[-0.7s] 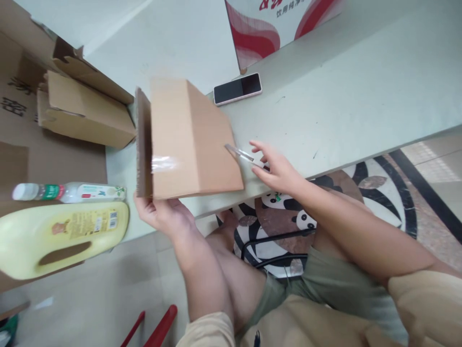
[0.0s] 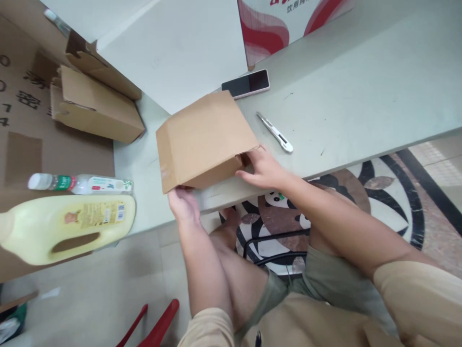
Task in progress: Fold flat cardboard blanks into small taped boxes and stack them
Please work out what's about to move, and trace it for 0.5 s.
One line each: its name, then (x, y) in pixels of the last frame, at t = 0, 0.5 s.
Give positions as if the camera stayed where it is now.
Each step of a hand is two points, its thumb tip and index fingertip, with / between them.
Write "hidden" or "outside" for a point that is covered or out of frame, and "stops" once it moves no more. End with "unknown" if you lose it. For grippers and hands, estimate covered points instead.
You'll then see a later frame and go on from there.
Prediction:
left hand: (169, 178)/(176, 171) (181, 184)/(188, 175)
right hand: (236, 174)/(233, 153) (244, 169)/(255, 155)

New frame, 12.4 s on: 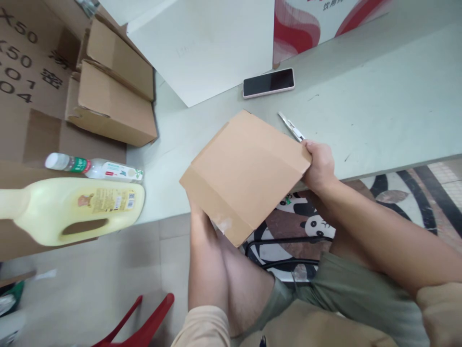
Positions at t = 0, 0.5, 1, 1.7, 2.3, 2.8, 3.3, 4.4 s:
brown cardboard box: (244, 174) (254, 167) (221, 131) (259, 136) (245, 133) (244, 131) (261, 152) outside
right hand: (304, 142)/(306, 159) (334, 125)/(328, 135) (296, 137)/(288, 131) (297, 146)/(296, 144) (292, 141)/(288, 149) (290, 142)/(286, 149) (304, 165)/(297, 157) (405, 95)/(403, 104)

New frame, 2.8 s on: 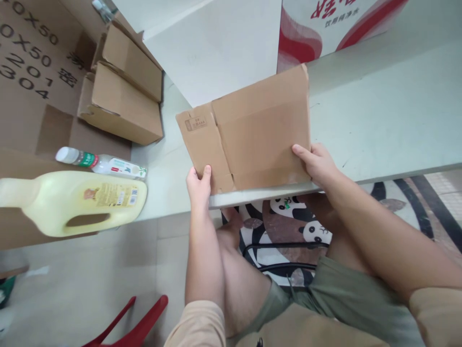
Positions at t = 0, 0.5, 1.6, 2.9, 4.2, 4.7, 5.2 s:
brown cardboard box: (247, 135) (262, 155) outside stops
brown cardboard box: (121, 106) (121, 106) (121, 106) (127, 118) (241, 162) (248, 158) (256, 167)
left hand: (209, 166)/(204, 167) (206, 169)/(203, 170) (223, 160)/(223, 163) (168, 175)/(172, 180) (211, 166)/(211, 149) (223, 167)/(215, 156) (203, 173)/(216, 169)
right hand: (290, 147)/(287, 154) (303, 169)/(296, 162) (399, 108)/(397, 115) (129, 129)/(130, 129) (299, 133)/(287, 141) (345, 135)/(290, 135) (299, 144)/(297, 122)

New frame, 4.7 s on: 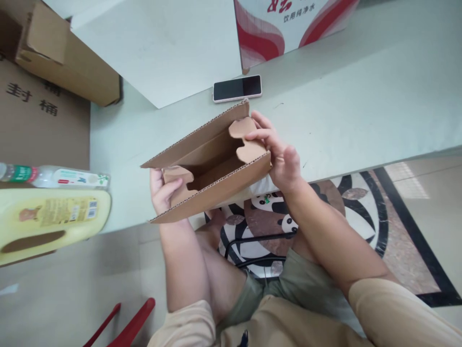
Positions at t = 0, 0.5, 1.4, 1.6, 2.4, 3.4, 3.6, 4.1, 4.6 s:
brown cardboard box: (209, 166) (200, 183) (208, 187) stops
left hand: (181, 177)/(171, 166) (151, 190)/(170, 182) (195, 200)/(197, 182) (196, 196)/(200, 180) (191, 197)/(198, 181) (194, 197)/(196, 186) stops
right hand: (285, 150)/(244, 144) (249, 155)/(249, 131) (248, 155)/(238, 141) (245, 155)/(239, 140) (244, 159)/(242, 139) stops

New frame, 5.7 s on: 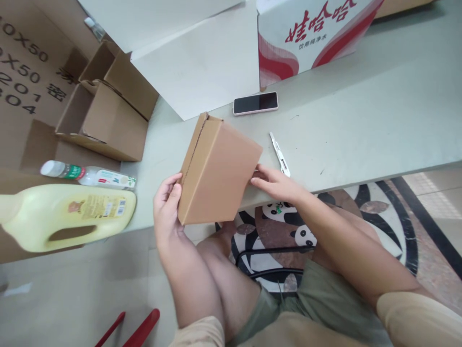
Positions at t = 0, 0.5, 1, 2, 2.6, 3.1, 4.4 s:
white utility knife: (279, 155) (279, 155) (279, 155) (279, 155) (279, 155) (274, 155) (281, 201)
brown cardboard box: (217, 172) (209, 168) (217, 158) (216, 163) stops
left hand: (181, 181)/(181, 176) (181, 184)/(179, 181) (198, 181)/(214, 182) (209, 206)/(214, 178) (212, 206)/(220, 183) (220, 210)/(217, 184) (220, 211)/(217, 183)
right hand: (250, 180)/(241, 166) (239, 193)/(234, 162) (243, 196)/(231, 167) (239, 199)/(221, 179) (242, 196)/(226, 179) (279, 166)/(275, 154) (256, 195)/(247, 189)

